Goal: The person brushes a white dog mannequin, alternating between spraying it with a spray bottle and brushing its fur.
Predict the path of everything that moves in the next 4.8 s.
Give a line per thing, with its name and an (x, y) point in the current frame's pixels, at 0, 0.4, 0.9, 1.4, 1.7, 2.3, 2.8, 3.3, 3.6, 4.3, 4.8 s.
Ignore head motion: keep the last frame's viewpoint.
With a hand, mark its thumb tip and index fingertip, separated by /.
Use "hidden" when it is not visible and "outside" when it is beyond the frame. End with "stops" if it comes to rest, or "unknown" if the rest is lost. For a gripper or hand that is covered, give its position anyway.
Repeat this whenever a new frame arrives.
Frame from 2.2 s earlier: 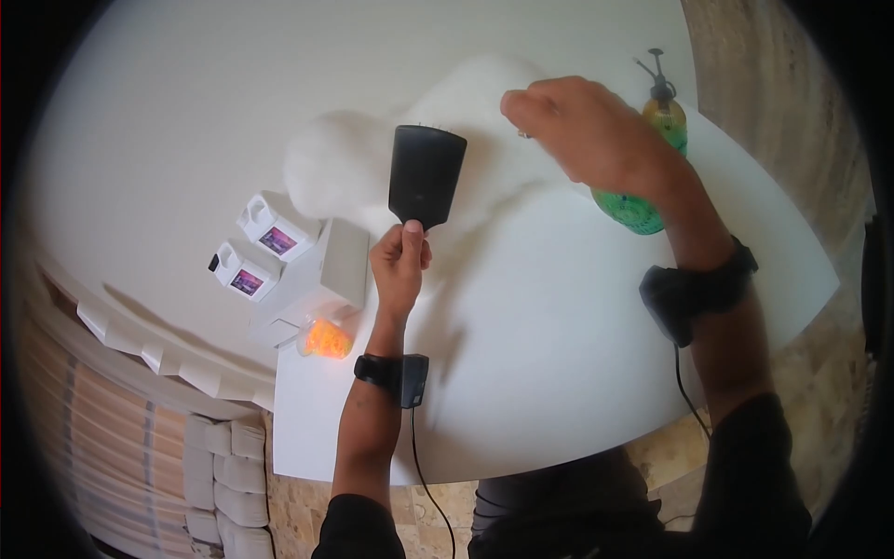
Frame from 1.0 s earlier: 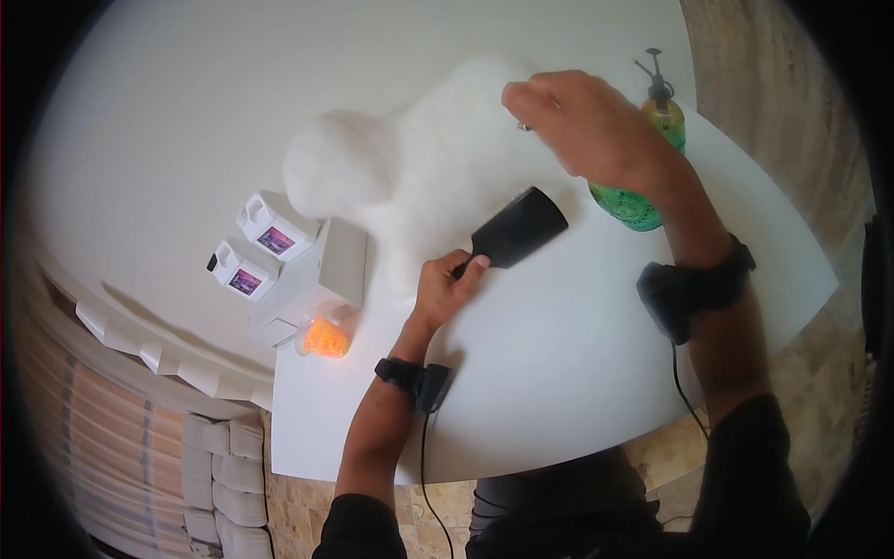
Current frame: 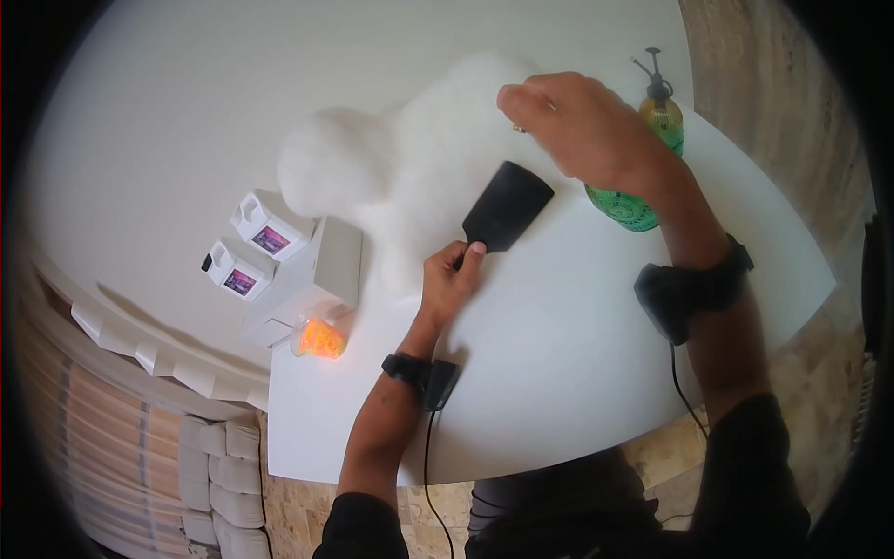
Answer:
black paddle hairbrush: (503, 214) (420, 176) (497, 211) (378, 184) (332, 186) (372, 171) (372, 158) (455, 57) (484, 44) (451, 55) (475, 43)
green and yellow glass spray bottle: (616, 193) (614, 195) (615, 194) (517, 248) (456, 292) (448, 308) (419, 340) (419, 340) (427, 311) (390, 340) (339, 319)
left hand: (481, 244)/(474, 271) (416, 214)/(430, 235) (476, 245)/(476, 272) (402, 236)/(413, 228) (371, 231)/(385, 216) (406, 236)/(419, 221) (435, 249)/(426, 229) (453, 265)/(418, 232) (494, 275)/(454, 218) (429, 250)/(446, 251) (335, 199)/(375, 222)
right hand: (535, 115)/(546, 115) (524, 103)/(551, 127) (525, 109)/(551, 116) (463, 140)/(485, 181) (444, 196)/(451, 227) (437, 228)/(438, 251) (403, 226)/(414, 211) (465, 120)/(467, 119) (502, 100)/(501, 101) (478, 99)/(480, 110) (501, 47)/(511, 102)

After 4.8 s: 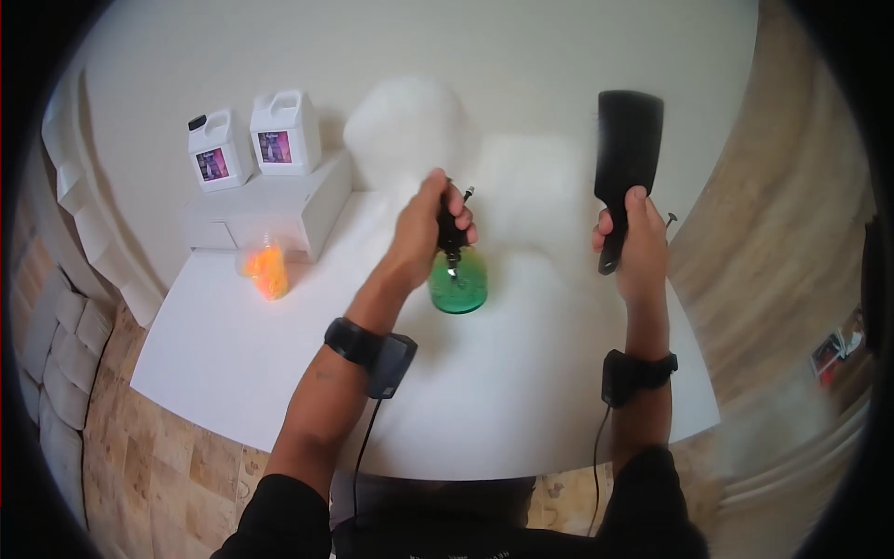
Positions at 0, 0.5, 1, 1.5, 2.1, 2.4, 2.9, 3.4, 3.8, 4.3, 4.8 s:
black paddle hairbrush: (626, 164) (559, 188) (513, 196) (490, 160) (464, 259) (435, 159) (437, 216) (430, 241) (439, 180) (452, 262) (451, 145)
green and yellow glass spray bottle: (457, 274) (322, 240) (295, 259) (257, 250) (234, 259) (230, 256) (239, 255) (238, 256) (243, 255) stops
left hand: (434, 166)/(452, 209) (363, 144)/(369, 176) (374, 163)/(377, 184) (314, 148)/(326, 170) (308, 150)/(309, 191) (295, 137)/(302, 188) (301, 137)/(313, 183) (299, 139)/(313, 183) (310, 137)/(317, 184) (325, 148)/(333, 190) (314, 140)/(324, 184)
right hand: (639, 180)/(612, 208) (578, 192)/(566, 228) (534, 195)/(546, 235) (508, 159)/(515, 198) (472, 262)/(512, 262) (450, 167)/(487, 189) (457, 224)/(490, 228) (445, 244)/(474, 246) (453, 171)/(482, 196) (463, 254)/(491, 268) (468, 133)/(484, 165)

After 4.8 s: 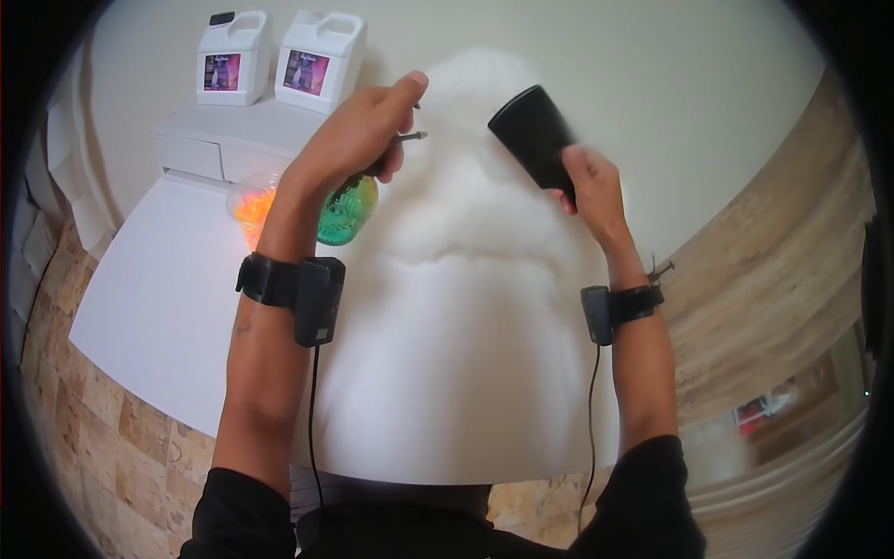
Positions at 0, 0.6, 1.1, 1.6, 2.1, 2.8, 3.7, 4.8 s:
black paddle hairbrush: (539, 144) (486, 289) (533, 159) (481, 283) (523, 152) (510, 217) (494, 239) (532, 149)
left hand: (424, 80)/(401, 134) (428, 78)/(400, 135) (427, 67)/(411, 124) (428, 74)/(408, 130) (420, 65)/(404, 124) (432, 76)/(411, 132) (425, 74)/(404, 134) (406, 60)/(384, 121)
right hand: (565, 142)/(560, 175) (503, 275)/(525, 288) (558, 156)/(552, 184) (498, 276)/(519, 285) (548, 155)/(545, 183) (534, 215)/(541, 240) (519, 234)/(524, 257) (556, 152)/(546, 178)

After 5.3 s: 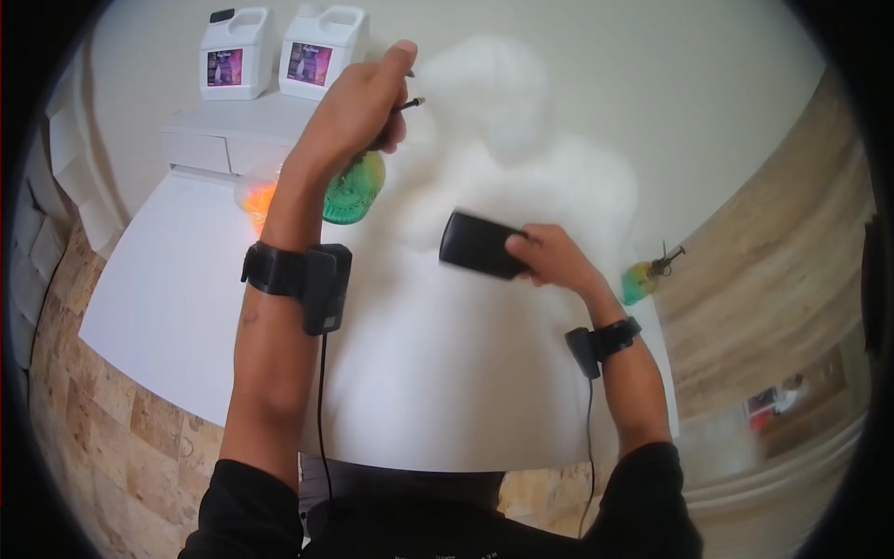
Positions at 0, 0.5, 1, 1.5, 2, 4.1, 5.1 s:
black paddle hairbrush: (487, 246) (546, 136) (516, 218) (543, 179) (545, 164) (574, 199) (560, 154)
green and yellow glass spray bottle: (353, 184) (361, 192) (352, 194) (356, 197) (358, 198) (355, 203) (362, 184)
left hand: (412, 48)/(393, 109) (426, 58)/(402, 116) (425, 55)/(404, 116) (419, 63)/(409, 125) (423, 66)/(412, 128) (427, 98)/(408, 140) (438, 60)/(412, 114)
right hand: (505, 238)/(523, 259) (573, 139)/(560, 166) (541, 216)/(547, 239) (562, 178)/(553, 206) (562, 163)/(555, 191) (578, 168)/(570, 196) (584, 152)/(566, 178)

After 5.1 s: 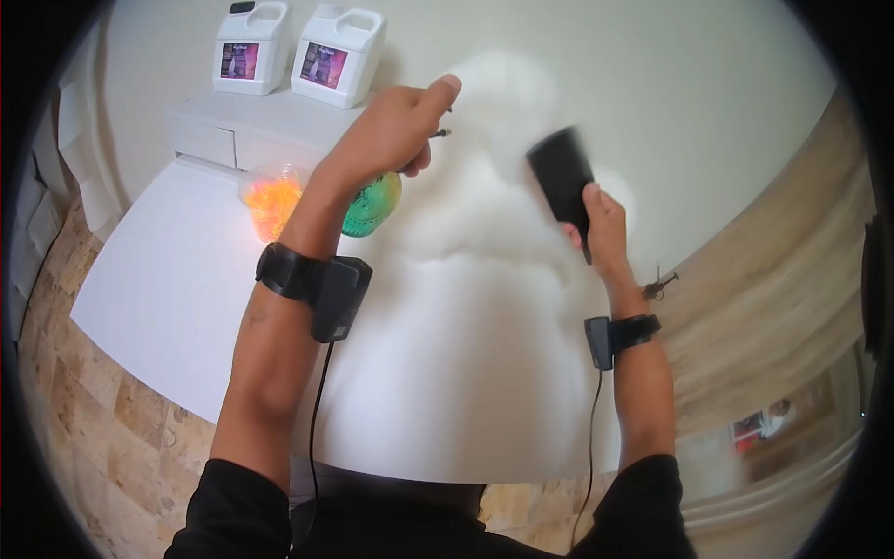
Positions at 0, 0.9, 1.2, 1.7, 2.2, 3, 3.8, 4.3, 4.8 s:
black paddle hairbrush: (564, 180) (500, 235) (496, 234) (476, 261) (557, 190) (596, 203) (593, 199) (587, 195) (546, 229)
left hand: (459, 81)/(426, 133) (458, 86)/(426, 139) (449, 91)/(421, 141) (444, 96)/(421, 145) (454, 99)/(426, 147) (443, 108)/(423, 154) (452, 109)/(428, 157) (451, 112)/(432, 152) (443, 101)/(416, 143)
right hand: (589, 180)/(568, 205) (520, 229)/(529, 253) (517, 228)/(525, 252) (494, 255)/(508, 276) (574, 198)/(560, 220) (610, 214)/(598, 226) (610, 193)/(594, 213) (600, 197)/(591, 215) (560, 225)/(568, 245)

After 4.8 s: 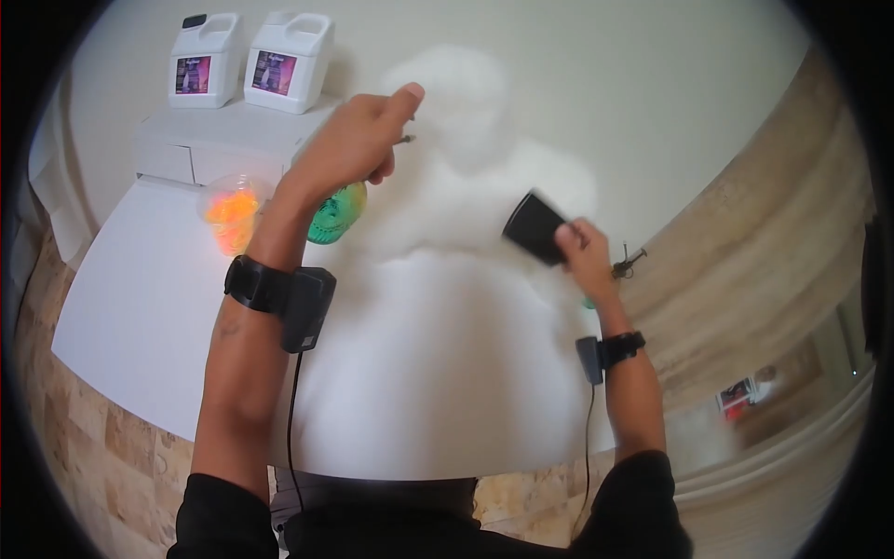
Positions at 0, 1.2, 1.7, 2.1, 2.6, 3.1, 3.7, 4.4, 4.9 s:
black paddle hairbrush: (541, 231) (473, 255) (491, 201) (489, 202) (469, 247) (490, 168) (498, 158) (494, 160) (464, 226)
left hand: (421, 86)/(389, 140) (402, 109)/(382, 150) (409, 100)/(395, 141) (419, 125)/(393, 168) (413, 87)/(392, 150) (413, 76)/(378, 134) (426, 86)/(389, 141) (419, 86)/(380, 142) (411, 83)/(375, 141)
right hand: (557, 226)/(565, 247) (488, 242)/(511, 248) (508, 199)/(523, 217) (507, 200)/(523, 214) (484, 244)/(504, 247) (508, 167)/(524, 185) (515, 158)/(523, 182) (514, 161)/(521, 189) (481, 220)/(505, 227)

